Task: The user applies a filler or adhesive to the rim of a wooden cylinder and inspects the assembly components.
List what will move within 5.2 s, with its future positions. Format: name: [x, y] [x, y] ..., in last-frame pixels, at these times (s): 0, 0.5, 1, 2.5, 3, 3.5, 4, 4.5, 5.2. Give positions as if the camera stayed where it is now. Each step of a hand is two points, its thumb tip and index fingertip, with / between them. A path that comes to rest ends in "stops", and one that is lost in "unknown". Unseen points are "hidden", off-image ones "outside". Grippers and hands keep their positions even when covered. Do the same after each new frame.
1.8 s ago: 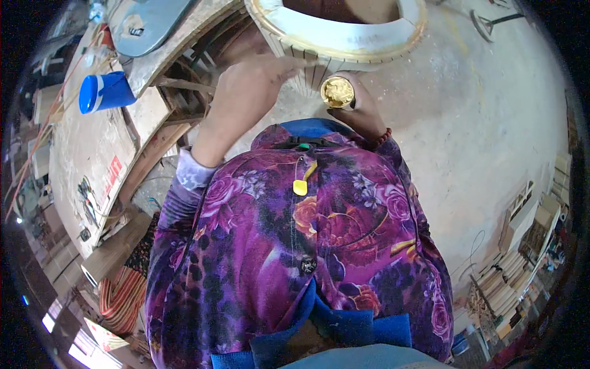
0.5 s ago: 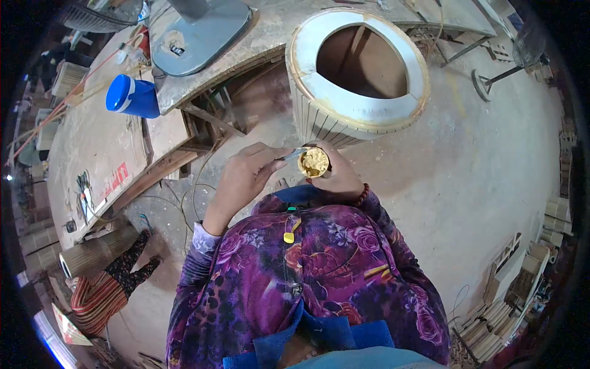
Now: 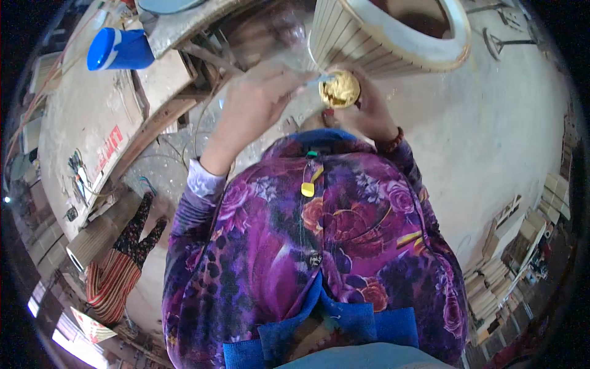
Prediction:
slatted wooden cylinder with white rim: [387, 30] [387, 30] [387, 30] [361, 6] [370, 115] [394, 88] [400, 115] stops
small cup of yellow filler: [339, 89] [336, 94] [355, 88] [460, 23] [453, 93] [481, 49] [435, 107] [409, 114] [418, 136]
narrow metal putty blade: [315, 81] [297, 92] [329, 97] outside [293, 81] [315, 78] hidden hidden [409, 149]
left hand: [301, 93]/[311, 76] [279, 101]/[303, 90] [312, 98]/[312, 103] outside [312, 76]/[311, 65] [322, 71]/[324, 58] [373, 126]/[383, 108] [380, 129]/[390, 124] [399, 148]/[390, 136]
right hand: [328, 112]/[332, 71] [331, 114]/[330, 75] [347, 104]/[347, 71] [459, 16]/[463, 21] [457, 93]/[449, 78] [470, 51]/[475, 39] [417, 107]/[444, 89] [399, 114]/[418, 96] [413, 140]/[421, 123]

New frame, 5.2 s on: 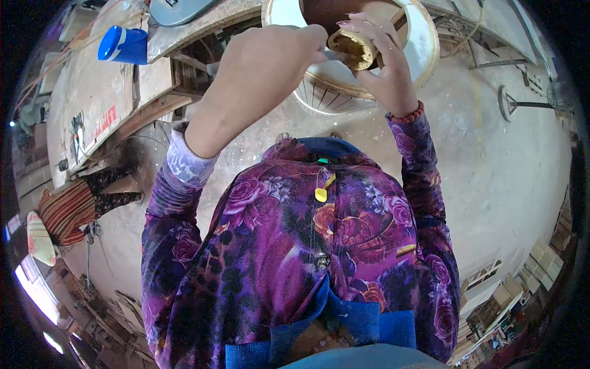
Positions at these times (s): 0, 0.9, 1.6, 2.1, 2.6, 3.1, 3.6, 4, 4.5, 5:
small cup of yellow filler: [351, 50] [348, 58] [350, 53] [430, 54] [438, 75] [388, 56] [390, 57] [390, 55] [391, 58] [396, 63]
narrow metal putty blade: [332, 55] [331, 68] [324, 65] [286, 82] [268, 67] [276, 52] [277, 55] [284, 60] [280, 52] [282, 46]
left hand: [315, 52]/[304, 44] [320, 68]/[310, 69] [313, 70]/[307, 73] [267, 89]/[273, 80] [255, 78]/[261, 66] [262, 51]/[278, 46] [246, 50]/[277, 46] [265, 58]/[282, 57] [263, 55]/[282, 49] [259, 47]/[276, 40]
right hand: [353, 63]/[341, 27] [343, 74]/[342, 31] [342, 67]/[349, 26] [405, 56]/[443, 40] [405, 63]/[454, 67] [356, 53]/[405, 41] [360, 52]/[414, 50] [359, 50]/[413, 49] [368, 56]/[408, 52] [360, 51]/[420, 58]

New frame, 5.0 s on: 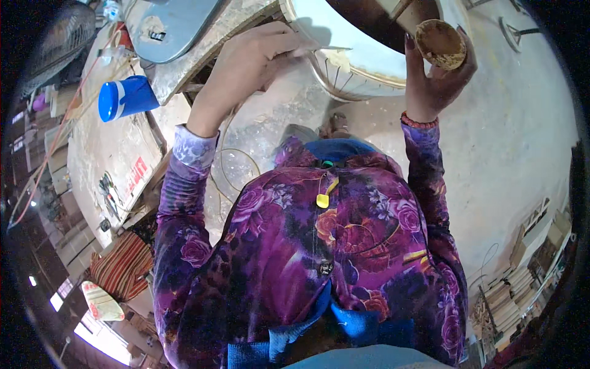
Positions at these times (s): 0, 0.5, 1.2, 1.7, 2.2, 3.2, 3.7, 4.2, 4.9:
small cup of yellow filler: [440, 44] [446, 46] [452, 58] [454, 52] [455, 54] [459, 50] [462, 53] stops
narrow metal putty blade: [318, 49] [320, 39] [315, 53] [319, 33] [305, 45] [302, 25] [291, 28] [291, 14] [289, 9]
left hand: [292, 56]/[309, 44] [290, 41]/[318, 36] [279, 47]/[306, 48] [283, 37]/[314, 28] [278, 36]/[308, 38] [268, 23]/[300, 20] [265, 22]/[294, 19] [260, 17]/[289, 15] [256, 15]/[283, 11]
right hand: [401, 37]/[460, 35] [425, 38]/[466, 39] [430, 40]/[468, 36] [429, 40]/[471, 38] [434, 42]/[472, 40] [435, 44]/[475, 43] [438, 46]/[478, 54] [434, 42]/[480, 51] [435, 42]/[479, 51]

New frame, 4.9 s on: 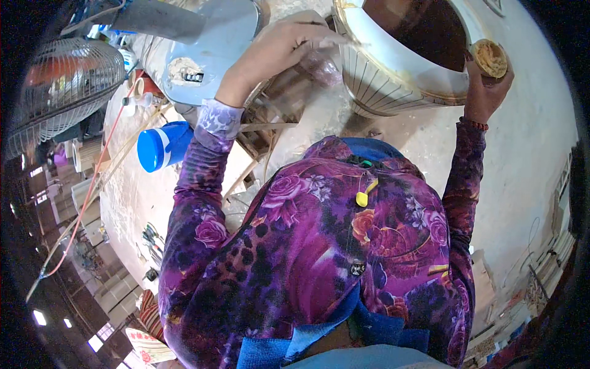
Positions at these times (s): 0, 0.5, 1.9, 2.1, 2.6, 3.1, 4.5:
narrow metal putty blade: [345, 42] [339, 36] [338, 35] [347, 53] [349, 53] [343, 42] [345, 47]
left hand: [312, 50]/[340, 44] [321, 45]/[337, 34] [313, 48]/[328, 35] [320, 61]/[341, 46] [335, 63]/[352, 56] [322, 49]/[338, 39] [328, 51]/[343, 44]

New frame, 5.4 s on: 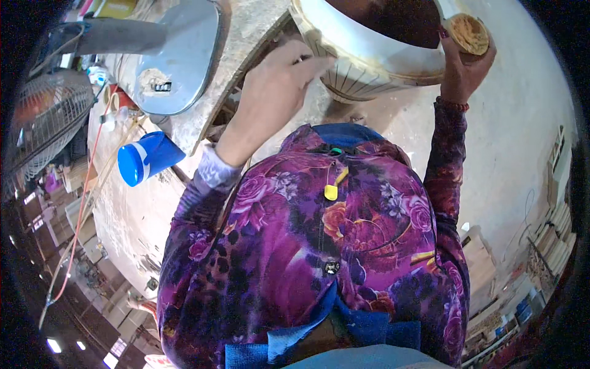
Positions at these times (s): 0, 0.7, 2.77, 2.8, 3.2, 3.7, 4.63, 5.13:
small cup of yellow filler: [466, 35] [457, 33] [443, 76] [444, 74] [461, 56] [449, 11] outside outside
left hand: [308, 69]/[329, 55] [344, 93]/[373, 86] [486, 96]/[490, 82] [486, 94]/[491, 80] [494, 66]/[491, 56] [465, 13]/[460, 7] outside outside
right hand: [446, 34]/[479, 29] [448, 37]/[474, 24] [488, 90]/[490, 63] [489, 88]/[490, 62] [498, 62]/[496, 39] [472, 11]/outside outside unknown

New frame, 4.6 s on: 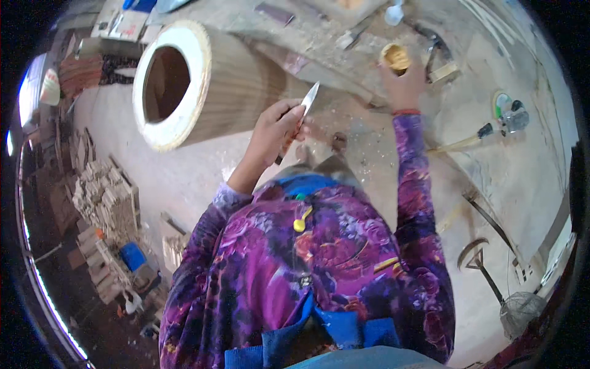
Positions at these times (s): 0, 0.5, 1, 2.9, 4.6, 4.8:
slatted wooden cylinder with white rim: [210, 85] [210, 85] [210, 85] [169, 113] [254, 154] [270, 156]
small cup of yellow filler: [395, 59] [327, 81] stops
narrow metal putty blade: [300, 118] [333, 58] [189, 81] [189, 81] hidden hidden
left hand: [298, 108]/[306, 106] [339, 65]/[341, 47] [206, 144]/[213, 137] [145, 87]/[160, 84] [172, 134]/[192, 134] [192, 120]/[213, 123]
right hand: [378, 65]/[403, 50] [452, 262]/[442, 248] [328, 337]/[319, 336] [252, 195]/[251, 184] [303, 194]/[318, 179] [298, 224]/[304, 202]

